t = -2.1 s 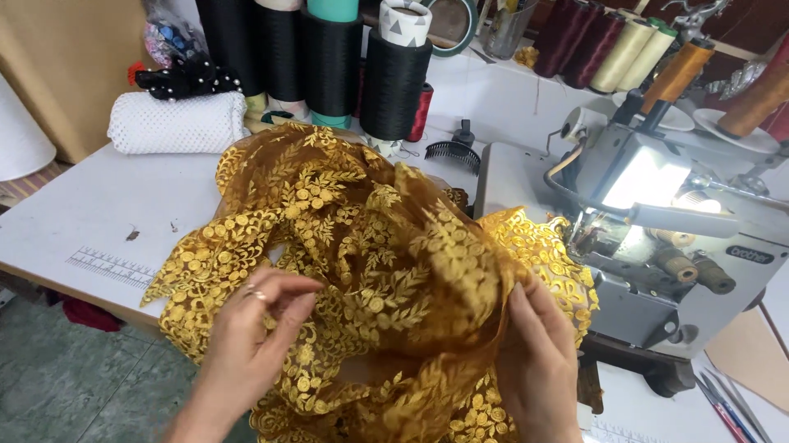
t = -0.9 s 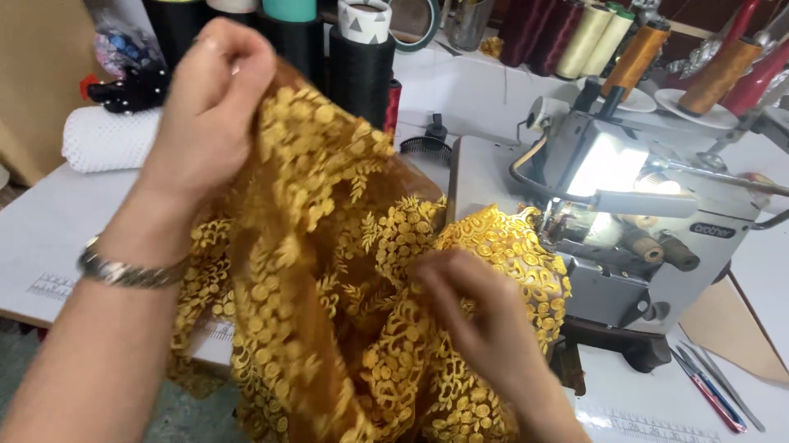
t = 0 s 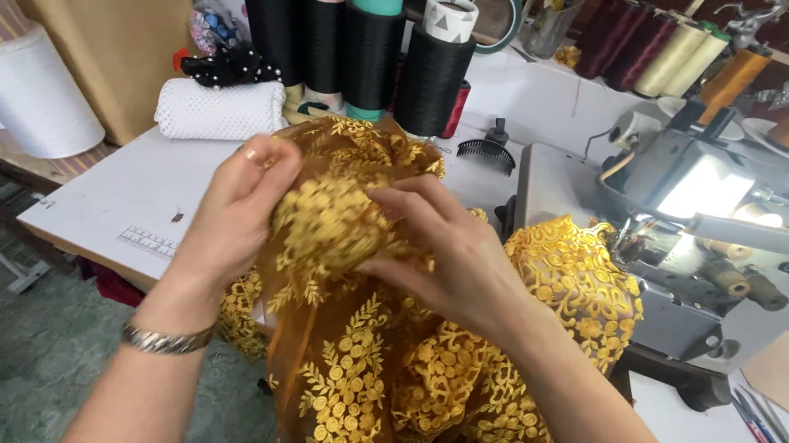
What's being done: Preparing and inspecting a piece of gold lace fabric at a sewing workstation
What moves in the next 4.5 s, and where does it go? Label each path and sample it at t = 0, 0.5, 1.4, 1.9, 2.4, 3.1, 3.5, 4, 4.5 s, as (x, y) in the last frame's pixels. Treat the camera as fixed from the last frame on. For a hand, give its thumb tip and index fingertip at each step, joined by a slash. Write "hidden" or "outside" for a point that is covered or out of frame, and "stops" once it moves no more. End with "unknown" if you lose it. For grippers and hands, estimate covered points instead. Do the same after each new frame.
gold embroidered lace fabric: (401, 302) (396, 290) (410, 286) (407, 275) (422, 287) (414, 270) (430, 276) (450, 310) (439, 289)
left hand: (295, 160)/(303, 173) (343, 248)/(343, 252) (391, 155)/(388, 171) (390, 366)/(361, 322) (358, 284)/(351, 285) (382, 417)/(407, 319) (409, 337)/(429, 320) (547, 228)/(557, 229) (543, 215)/(547, 199)
right hand: (368, 257)/(372, 201) (486, 187)/(511, 142) (541, 274)/(545, 310) (537, 355)/(552, 373) (574, 347)/(554, 363) (621, 318)/(611, 305) (521, 378)/(558, 300) (501, 372)/(475, 338) (485, 362)/(466, 319)

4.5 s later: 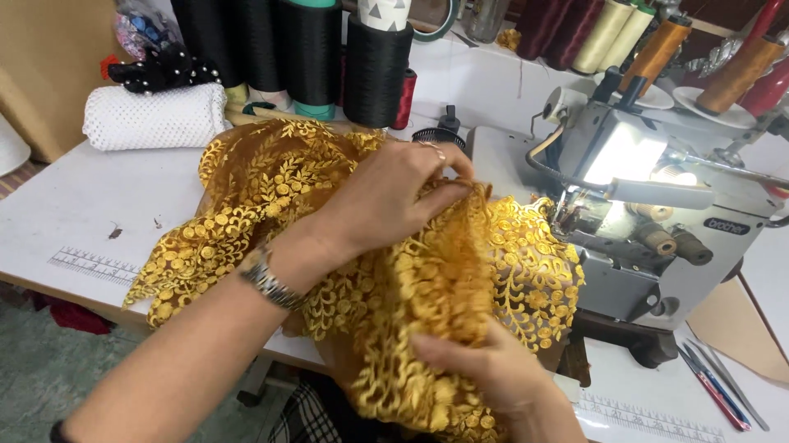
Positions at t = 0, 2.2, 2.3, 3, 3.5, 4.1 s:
gold embroidered lace fabric: (376, 277) (396, 259) (386, 257) (409, 239) (431, 253) (399, 232)
left hand: (466, 194)/(471, 177) (387, 272)/(393, 255) (380, 304)/(386, 289) (429, 290)/(425, 256) (440, 205)/(443, 203) (493, 295)/(521, 240)

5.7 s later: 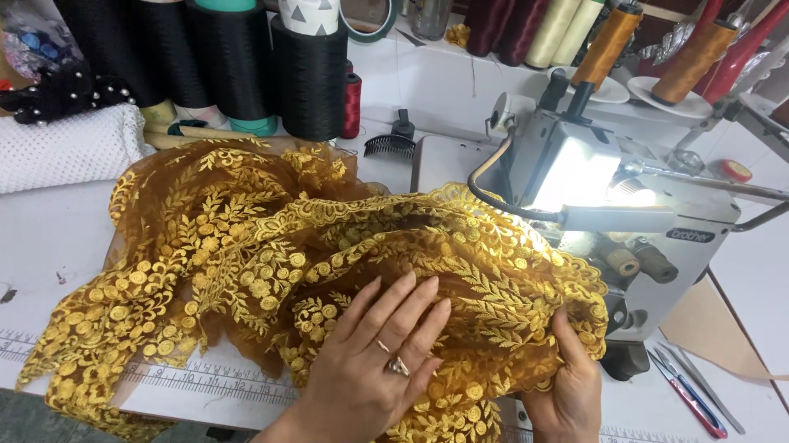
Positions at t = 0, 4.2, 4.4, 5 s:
gold embroidered lace fabric: (323, 271) (297, 291) stops
left hand: (439, 356)/(448, 305) (257, 216)/(282, 211) (273, 262)/(304, 248) (481, 340)/(509, 294)

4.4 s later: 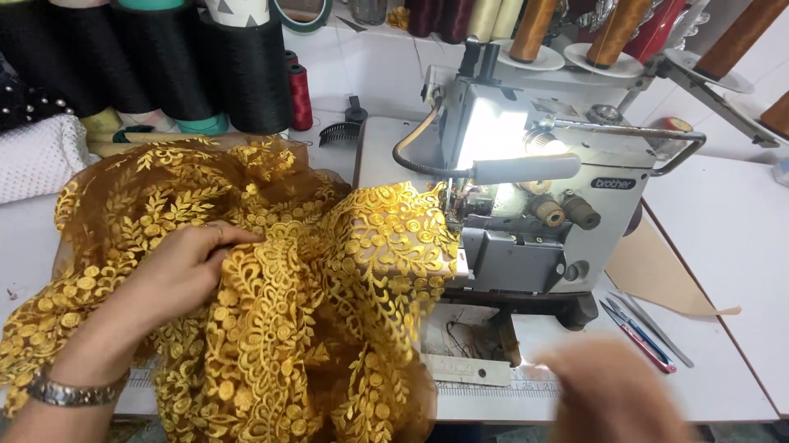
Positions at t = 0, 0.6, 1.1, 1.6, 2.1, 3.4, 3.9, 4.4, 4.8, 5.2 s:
gold embroidered lace fabric: (247, 283) (237, 276) (246, 271) (248, 268) (252, 266) (256, 267) (254, 268) stops
left hand: (223, 258)/(256, 241) (422, 306)/(446, 261) (439, 311)/(460, 269) (435, 302)/(460, 264) (442, 290)/(464, 255) (450, 284)/(463, 257) (443, 276)/(461, 252) (442, 266)/(458, 241) (443, 298)/(461, 267) (444, 284)/(458, 254)
right hand: (532, 327)/(517, 326) (426, 324)/(426, 345) (439, 324)/(425, 339) (440, 318)/(424, 333) (442, 317)/(425, 331) (446, 311)/(433, 324) (443, 314)/(433, 331) (442, 315)/(435, 338) (438, 327)/(425, 343) (442, 316)/(429, 335)

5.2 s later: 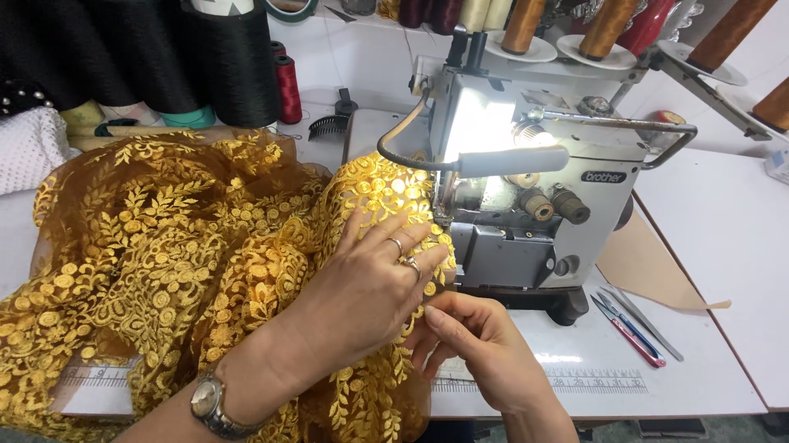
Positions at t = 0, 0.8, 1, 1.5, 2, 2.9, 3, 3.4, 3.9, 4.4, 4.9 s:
gold embroidered lace fabric: (228, 268) (230, 269) (229, 268) (228, 263) (231, 258) (232, 261) (233, 260) (236, 257) (237, 255) (242, 260) (242, 262)
left hand: (430, 281)/(444, 251) (426, 298)/(446, 266) (426, 293)/(441, 262) (425, 263)/(438, 234) (427, 241)/(432, 216) (419, 274)/(436, 243) (421, 266)/(434, 238) (434, 255)/(434, 223) (439, 247)/(432, 211) (427, 283)/(441, 257) (423, 268)/(433, 248)
right hand: (428, 313)/(415, 333) (428, 321)/(415, 342) (427, 318)/(416, 342) (426, 316)/(417, 340) (428, 320)/(412, 338) (429, 327)/(415, 344) (427, 326)/(417, 342) (428, 322)/(411, 338) (429, 318)/(406, 335) (428, 322)/(403, 344) (427, 319)/(403, 337)

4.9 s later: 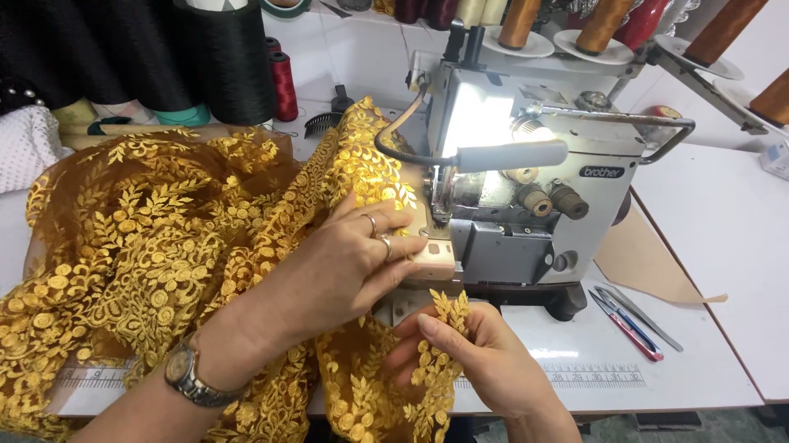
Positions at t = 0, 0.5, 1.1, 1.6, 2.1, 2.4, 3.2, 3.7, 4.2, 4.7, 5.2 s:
gold embroidered lace fabric: (232, 265) (231, 251) (229, 241) (235, 264) (238, 264) (240, 258) (232, 254) (240, 269) (211, 240) (236, 253) (236, 254)
left hand: (416, 268)/(426, 248) (413, 251)/(418, 218) (412, 222)/(417, 199) (425, 282)/(445, 244) (432, 269)/(445, 245) (429, 250)/(438, 235) (405, 213)/(389, 196) (197, 287)/(269, 214) (310, 232)/(329, 218) (417, 294)/(447, 258) (422, 278)/(447, 245)
right hand: (421, 319)/(397, 337) (417, 315)/(396, 336) (416, 324)/(393, 333) (410, 324)/(390, 356) (412, 326)/(392, 342) (412, 324)/(387, 338) (414, 330)/(411, 364) (432, 333)/(401, 367) (433, 325)/(410, 361) (419, 332)/(403, 352) (416, 333)/(400, 339)

